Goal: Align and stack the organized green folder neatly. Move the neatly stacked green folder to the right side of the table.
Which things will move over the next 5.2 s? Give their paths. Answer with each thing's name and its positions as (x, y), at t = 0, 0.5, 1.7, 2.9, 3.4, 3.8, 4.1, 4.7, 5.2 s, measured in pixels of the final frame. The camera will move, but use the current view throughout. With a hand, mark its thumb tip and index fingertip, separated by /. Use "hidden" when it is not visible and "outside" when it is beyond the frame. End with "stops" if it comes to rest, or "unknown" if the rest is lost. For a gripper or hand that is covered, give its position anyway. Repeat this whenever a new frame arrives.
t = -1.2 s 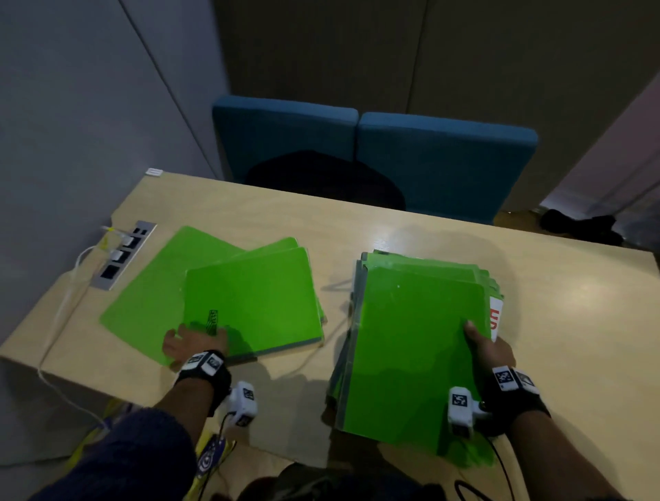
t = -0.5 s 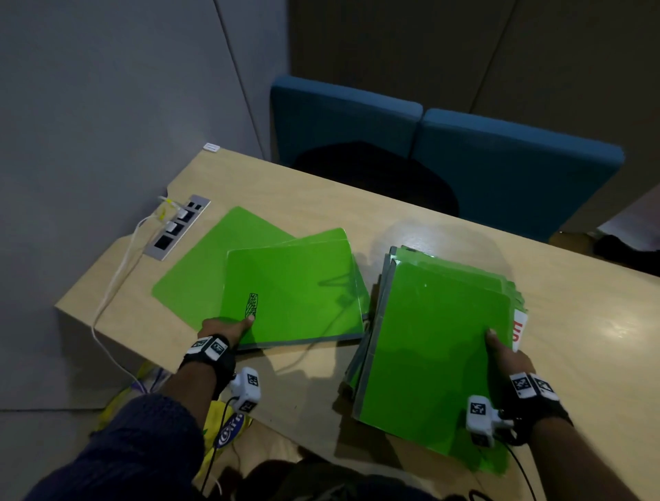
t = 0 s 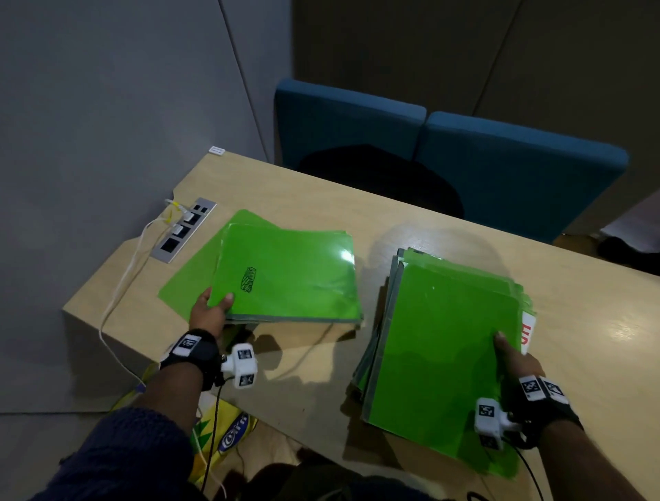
green folders with black logo: (290, 274) (272, 270) (280, 269) (414, 300) (444, 353) (444, 366) (437, 378) (480, 319) (488, 349)
plain light green folder: (206, 269) (206, 269) (240, 237) (347, 327) (417, 256) (455, 270) (453, 275) (461, 229) hidden
thick stack of green folders: (445, 356) (444, 357) (445, 356) (466, 395) (464, 372) (460, 379) (453, 372) (489, 285) (503, 312)
left hand: (234, 296)/(212, 291) (255, 313)/(225, 319) (252, 310)/(246, 313) (361, 250)/(375, 229) (400, 293)/(352, 274) (400, 317)/(383, 271) (412, 311)/(389, 277) (428, 291)/(410, 257) (445, 270)/(407, 192)
right hand: (496, 333)/(497, 368) (495, 332)/(498, 365) (495, 333)/(497, 362) (518, 334)/(501, 350) (497, 368)/(500, 353) (508, 367)/(501, 370) (484, 372)/(491, 363) (527, 338)/(566, 297) (604, 323)/(603, 291)

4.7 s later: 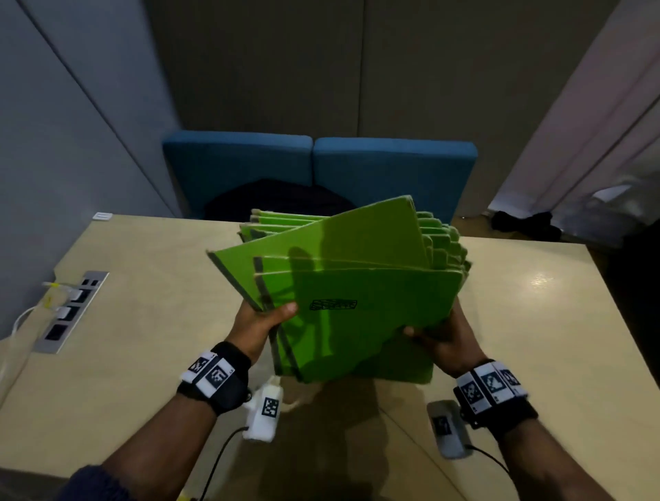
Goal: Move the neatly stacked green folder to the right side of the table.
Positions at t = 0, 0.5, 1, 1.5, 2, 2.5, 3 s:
green folders with black logo: (359, 322) (355, 350) (353, 350) (349, 356) (355, 357) (417, 365) (573, 431)
thick stack of green folders: (359, 289) (359, 314) (356, 319) (353, 324) (360, 328) (413, 364) (564, 433)
left hand: (299, 312)/(291, 282) (280, 295)/(253, 228) (282, 272)/(289, 241) (276, 284)/(295, 268) (289, 317)/(296, 309) (352, 309)/(352, 315) (501, 373)/(494, 379)
right hand: (402, 327)/(424, 282) (438, 299)/(441, 271) (458, 266)/(434, 258) (455, 293)/(440, 267) (399, 357)/(417, 319) (462, 324)/(471, 329) (610, 372)/(648, 396)

